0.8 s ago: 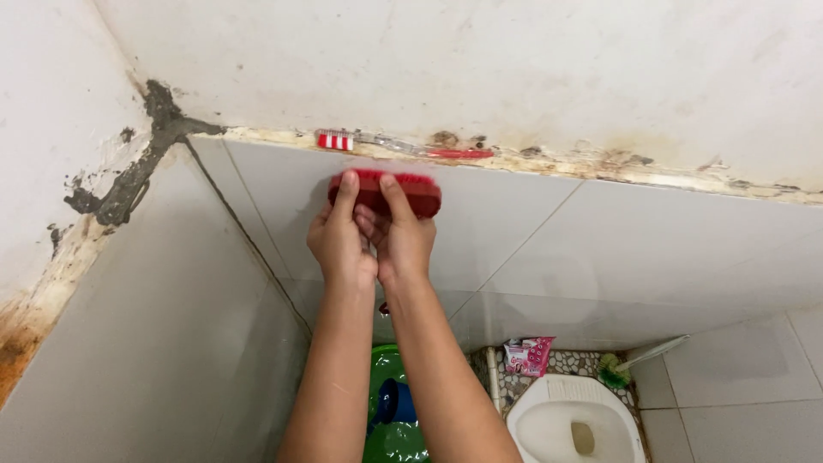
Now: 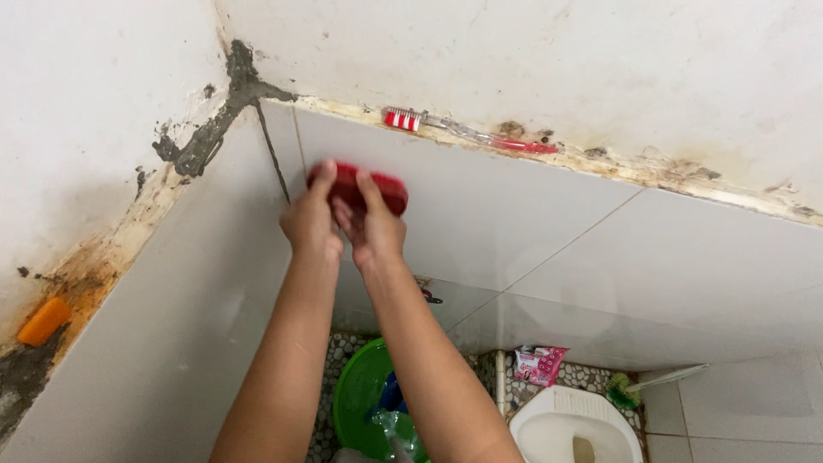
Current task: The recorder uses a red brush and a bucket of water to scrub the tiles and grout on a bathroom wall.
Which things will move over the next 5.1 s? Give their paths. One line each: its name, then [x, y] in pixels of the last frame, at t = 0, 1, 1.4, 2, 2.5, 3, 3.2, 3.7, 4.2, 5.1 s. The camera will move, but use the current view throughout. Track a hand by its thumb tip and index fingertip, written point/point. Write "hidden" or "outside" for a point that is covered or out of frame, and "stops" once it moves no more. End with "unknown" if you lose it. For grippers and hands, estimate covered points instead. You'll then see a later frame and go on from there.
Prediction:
red scrub brush: [358, 189] [418, 264] [466, 209] [531, 230] [563, 270] [703, 277] [691, 295] outside outside [759, 286]
left hand: [329, 164]/[326, 171] [394, 249]/[393, 256] [443, 197]/[435, 199] [498, 220]/[495, 223] [542, 254]/[534, 258] [671, 268]/[657, 270] [664, 282]/[650, 285] outside/[820, 284] [799, 284]/[766, 285] [734, 280]/[708, 285]
right hand: [364, 176]/[361, 184] [418, 254]/[419, 257] [479, 200]/[465, 204] [542, 218]/[532, 225] [583, 258]/[570, 264] [732, 270]/[710, 273] [724, 288]/[698, 288] outside outside/[817, 283] [791, 283]/[749, 282]

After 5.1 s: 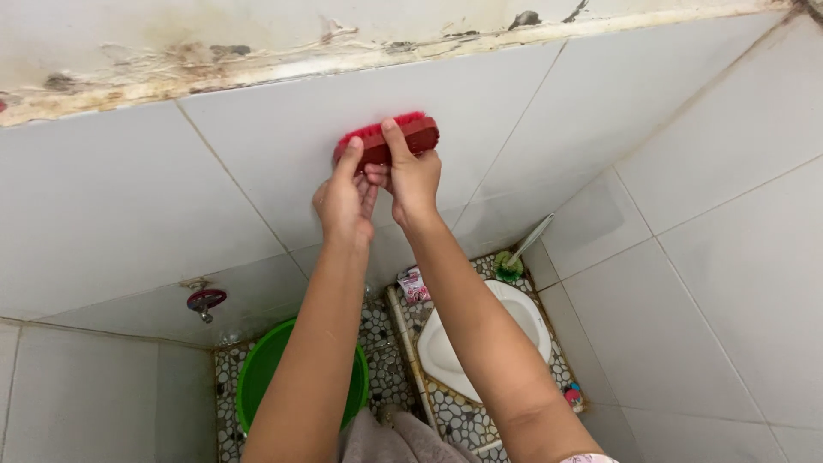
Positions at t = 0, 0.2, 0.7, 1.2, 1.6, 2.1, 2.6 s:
red scrub brush: [387, 140] [387, 164] [359, 174] [367, 202] [360, 200] [338, 215] [329, 243]
left hand: [357, 144]/[362, 158] [361, 164]/[361, 173] [331, 172]/[336, 180] [337, 201]/[339, 208] [336, 203]/[335, 210] [314, 225]/[319, 225] [307, 248]/[310, 245]
right hand: [393, 126]/[388, 141] [390, 145]/[387, 157] [357, 158]/[355, 174] [367, 193]/[362, 200] [365, 192]/[360, 202] [338, 212]/[338, 216] [331, 241]/[329, 240]

